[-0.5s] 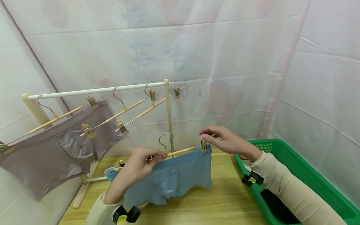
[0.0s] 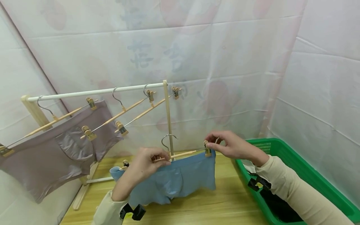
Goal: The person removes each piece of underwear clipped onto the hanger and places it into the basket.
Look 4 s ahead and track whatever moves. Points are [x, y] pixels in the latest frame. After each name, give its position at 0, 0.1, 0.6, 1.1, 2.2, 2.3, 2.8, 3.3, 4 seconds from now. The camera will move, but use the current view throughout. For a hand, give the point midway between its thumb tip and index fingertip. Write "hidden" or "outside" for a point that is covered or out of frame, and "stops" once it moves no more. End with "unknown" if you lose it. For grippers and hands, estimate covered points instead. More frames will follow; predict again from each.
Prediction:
light blue underwear: [173, 179] [173, 179] [177, 180] [177, 181] [181, 181] [181, 182] [176, 195] stops
wooden clip hanger: [170, 157] [171, 156] [173, 157] [174, 158] [178, 160] [178, 160] [179, 160] [180, 160] [184, 162]
left hand: [172, 164] [172, 163] [174, 162] [176, 163] [180, 166] [180, 166] [182, 166] [183, 165] [188, 167]
right hand: [209, 146] [210, 147] [213, 152] [216, 156] [221, 158] [221, 158] [221, 155] [218, 148] [202, 159]

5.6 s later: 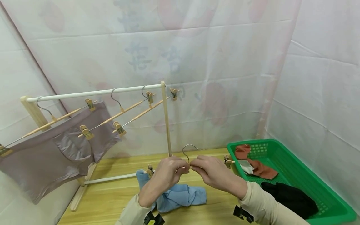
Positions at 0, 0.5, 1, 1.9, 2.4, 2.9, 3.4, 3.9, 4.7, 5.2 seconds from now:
wooden clip hanger: [189, 165] [191, 165] [193, 164] [197, 163] [198, 163] [198, 161] [198, 160] [196, 160] [188, 165] [187, 166]
left hand: [191, 173] [190, 173] [179, 163] [165, 165] [165, 166] [166, 164] [166, 161] [174, 157] [185, 170] [184, 172]
right hand: [193, 172] [195, 170] [197, 168] [200, 166] [202, 166] [202, 164] [201, 163] [199, 164] [192, 168] [190, 170]

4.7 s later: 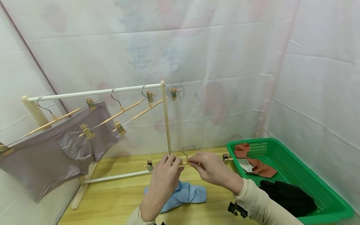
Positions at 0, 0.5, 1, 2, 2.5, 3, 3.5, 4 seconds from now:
light blue underwear: [182, 194] [182, 194] [182, 194] [169, 194] [166, 194] [161, 194] [160, 197] [161, 197]
wooden clip hanger: [187, 163] [186, 165] [183, 165] [169, 162] [165, 162] [161, 162] [158, 162] [154, 161]
left hand: [184, 168] [183, 170] [180, 171] [168, 166] [164, 166] [159, 166] [155, 166] [152, 165]
right hand: [191, 166] [190, 169] [188, 169] [181, 190] [174, 189] [165, 193] [167, 197] [170, 193]

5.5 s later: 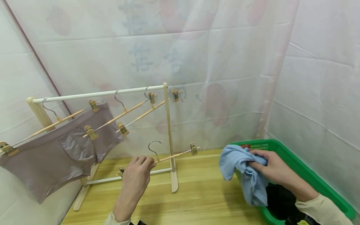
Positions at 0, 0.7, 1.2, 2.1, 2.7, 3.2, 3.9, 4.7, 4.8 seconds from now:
light blue underwear: [245, 169] [280, 160] [275, 163] [268, 164] [273, 165] stops
wooden clip hanger: [157, 161] [160, 162] [158, 163] [157, 162] [155, 161] [149, 161] [132, 159] [101, 146] [97, 143]
left hand: [156, 165] [158, 168] [156, 168] [155, 168] [154, 167] [147, 166] [129, 164] [97, 149] [92, 147]
right hand: [249, 161] [287, 150] [282, 153] [274, 159] [255, 142] [213, 127] [174, 121] [169, 125] [169, 124]

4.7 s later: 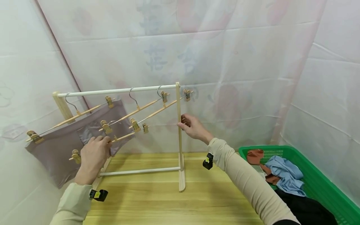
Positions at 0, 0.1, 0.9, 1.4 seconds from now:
wooden clip hanger: [115, 141] [111, 138] [97, 118] [107, 108]
left hand: [110, 144] [106, 141] [93, 120] [103, 112]

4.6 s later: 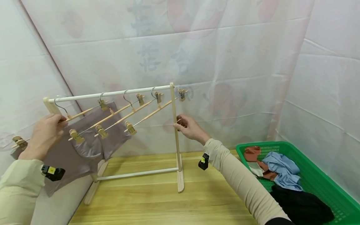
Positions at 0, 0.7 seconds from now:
mauve underwear: [76, 150] [76, 158]
wooden clip hanger: [69, 118] [62, 129]
left hand: [63, 123] [57, 134]

